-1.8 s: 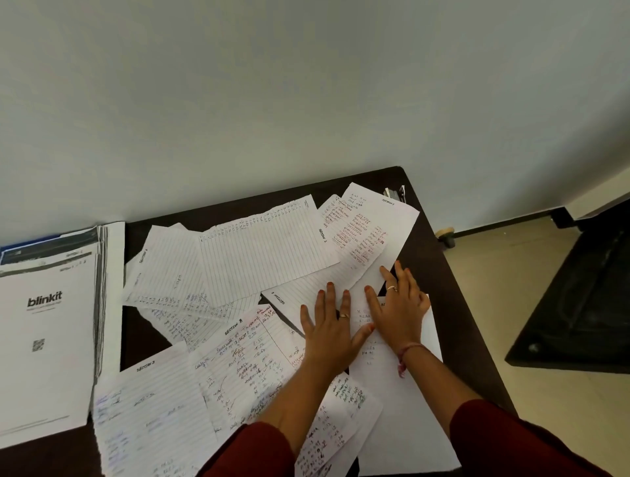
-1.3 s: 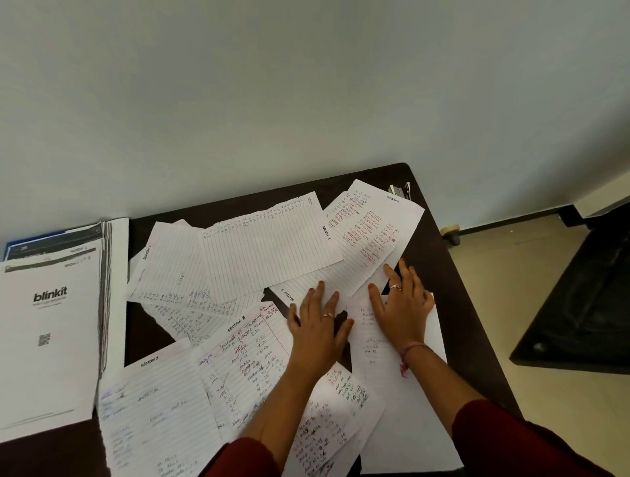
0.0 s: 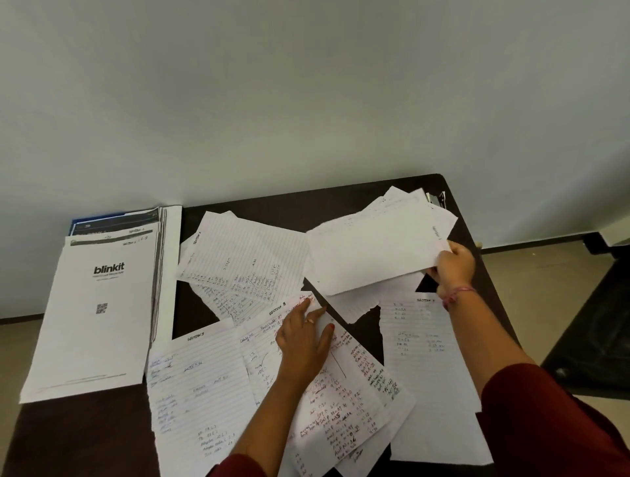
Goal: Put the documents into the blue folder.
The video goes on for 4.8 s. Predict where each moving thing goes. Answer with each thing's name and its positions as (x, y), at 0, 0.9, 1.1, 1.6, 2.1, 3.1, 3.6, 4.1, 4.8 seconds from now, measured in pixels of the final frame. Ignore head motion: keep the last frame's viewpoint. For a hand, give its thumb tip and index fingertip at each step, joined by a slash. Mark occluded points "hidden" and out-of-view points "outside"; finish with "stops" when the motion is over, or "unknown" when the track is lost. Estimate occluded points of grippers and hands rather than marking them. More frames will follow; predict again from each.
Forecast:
lined sheet with numbered margin (top of gathered stack): (376, 244) (324, 351) (313, 349) (300, 343) (299, 342) (220, 384) (208, 389) (199, 373) (190, 356)
lined sheet with faint blue notes: (241, 258) (241, 258) (241, 258) (240, 252) (242, 250) (181, 289) (180, 298) (177, 289) hidden
left hand: (330, 323)/(323, 305) (216, 316)/(210, 305) (217, 294)/(218, 298) (226, 258)/(201, 289) (208, 267)/(205, 278) (147, 315)/(149, 318) (152, 348)/(162, 346) (151, 338)/(166, 344) (157, 339)/(165, 332)
right hand: (440, 256)/(437, 243) (355, 265)/(344, 261) (334, 265)/(328, 255) (312, 269)/(321, 254) (315, 267)/(321, 254) (249, 279)/(248, 275) (230, 284)/(239, 291) (228, 276)/(232, 288) (217, 267)/(232, 262)

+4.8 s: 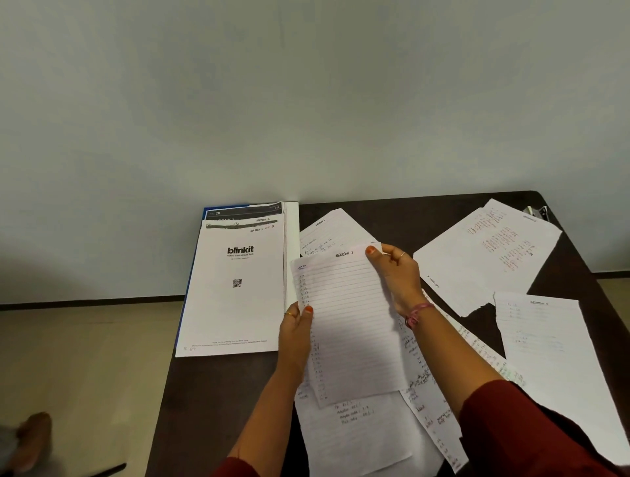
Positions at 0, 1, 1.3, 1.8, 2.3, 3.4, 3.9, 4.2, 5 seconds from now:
lined sheet with numbered margin (top of gathered stack): (349, 323) (394, 336) (455, 348) (546, 381) (580, 366) (572, 353) (574, 357) (576, 368) (575, 361)
left hand: (310, 308)/(315, 303) (349, 307)/(354, 297) (411, 321)/(417, 316) (490, 359)/(501, 358) (509, 340)/(512, 334) (503, 316)/(475, 287) stops
right hand: (370, 249)/(373, 248) (416, 311)/(412, 297) (481, 326)/(477, 309) (570, 358)/(563, 348) (604, 347)/(598, 343) (592, 335)/(591, 332) (592, 340)/(594, 334) (590, 346)/(588, 335) (593, 343)/(589, 332)

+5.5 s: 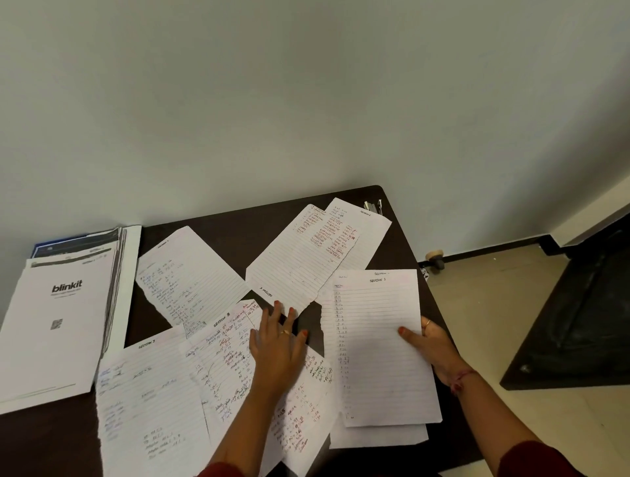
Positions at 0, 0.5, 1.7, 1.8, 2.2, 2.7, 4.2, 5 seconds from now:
lined sheet with numbered margin (top of gathered stack): (385, 347) (378, 329) (281, 400) (282, 400) (281, 401) (271, 398) (215, 422) (201, 446)
sheet with dense red and blue notes: (241, 372) (241, 372) (227, 352) (227, 351) (220, 352) (212, 355) (178, 360) hidden
left hand: (306, 329)/(294, 306) (275, 415)/(258, 397) (215, 392)/(213, 378) (216, 392)/(213, 378) (220, 402)/(213, 383) (183, 391)/(191, 369) (148, 408)/(162, 396) (151, 430)/(161, 418)
right hand: (398, 329)/(398, 321) (397, 320)/(398, 311) (290, 370)/(290, 358) (291, 371)/(291, 357) (290, 372)/(290, 358) (287, 373)/(286, 358) (243, 390)/(244, 375) (223, 420)/(238, 385)

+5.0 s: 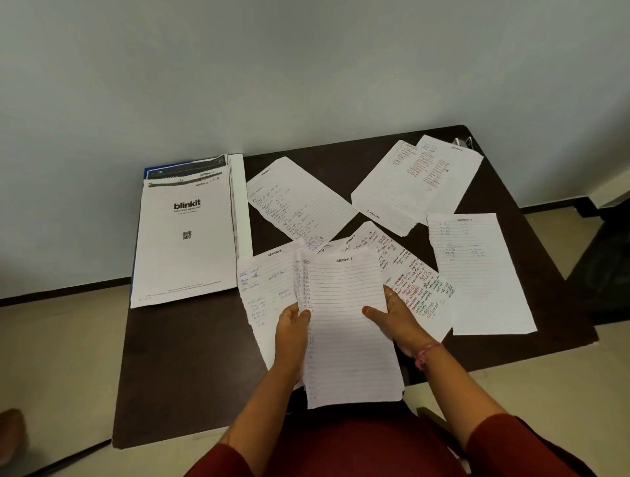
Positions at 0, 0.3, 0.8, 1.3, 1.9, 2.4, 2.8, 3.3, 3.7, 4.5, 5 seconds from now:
lined sheet with numbered margin (top of gathered stack): (348, 328) (348, 326) (382, 316) (401, 292) (393, 290) (387, 289) (351, 284) (343, 296) (351, 296) (403, 288) (470, 285)
sheet with red, green and black notes: (404, 280) (404, 280) (404, 280) (360, 245) (364, 240) hidden hidden hidden hidden hidden hidden
left hand: (308, 311)/(310, 305) (301, 308)/(312, 308) (336, 309)/(319, 293) (358, 315)/(345, 307) (371, 307)/(377, 307) (356, 298)/(358, 289) (310, 293)/(311, 280) (300, 291)/(295, 282) (306, 287)/(302, 277) (369, 272)/(358, 259) (439, 276)/(432, 268)
right hand: (362, 309)/(366, 286) (362, 306)/(374, 280) (391, 287)/(388, 278) (409, 263)/(404, 256) (398, 262)/(394, 248) (390, 263)/(387, 248) (369, 268)/(367, 248) (362, 276)/(364, 263) (365, 284)/(364, 273) (418, 265)/(412, 260) (484, 268)/(484, 265)

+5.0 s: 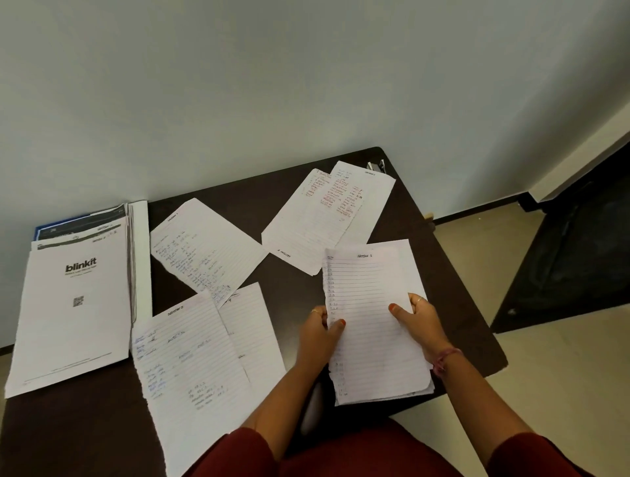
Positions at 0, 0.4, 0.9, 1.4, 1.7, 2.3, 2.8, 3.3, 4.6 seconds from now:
lined sheet with numbered margin (top of gathered stack): (375, 325) (395, 303) (397, 307) (377, 294) (381, 282) (402, 280) (401, 284) (397, 291) (370, 318)
lined sheet with short blue notes: (411, 275) (388, 310) hidden hidden hidden hidden hidden hidden hidden
lined sheet with red notes at one end: (310, 220) (310, 220) (310, 220) (310, 220) (308, 217) (333, 243) (333, 271) (324, 274) hidden
left hand: (341, 320)/(335, 312) (359, 311)/(349, 294) (356, 302)/(343, 294) (346, 295)/(347, 282) (331, 275)/(328, 268) (334, 290)/(323, 279) (327, 303)/(313, 277) (331, 293)/(291, 284) (318, 299)/(321, 297)
right hand: (389, 304)/(393, 299) (412, 283)/(422, 278) (406, 287)/(422, 269) (396, 272)/(410, 263) (398, 270)/(397, 266) (419, 269)/(417, 265) (417, 268)/(414, 262) (411, 273)/(409, 269) (375, 289)/(374, 277)

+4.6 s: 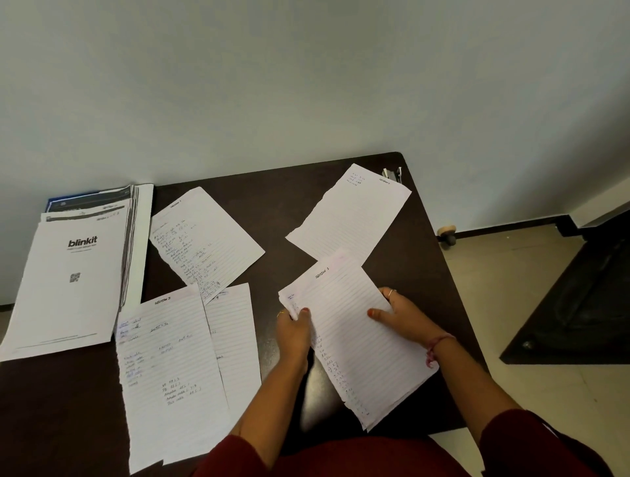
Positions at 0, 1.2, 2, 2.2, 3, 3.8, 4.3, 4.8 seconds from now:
lined sheet with numbered margin (top of gathered stack): (357, 339) (281, 303) (258, 271) (259, 267) (232, 252) (77, 290) (49, 291) (53, 291)
left hand: (305, 311)/(308, 309) (252, 311)/(248, 292) (228, 287)/(211, 269) (231, 284)/(217, 266) (191, 279)/(194, 267) (37, 314)/(47, 305) (2, 315)/(10, 310) (2, 307)/outside
right hand: (367, 309)/(369, 295) (309, 288)/(308, 280) (288, 276)/(301, 257) (289, 272)/(301, 253) (279, 256)/(277, 245) (119, 284)/(104, 277) (85, 281)/(90, 273) (95, 281)/(111, 269)

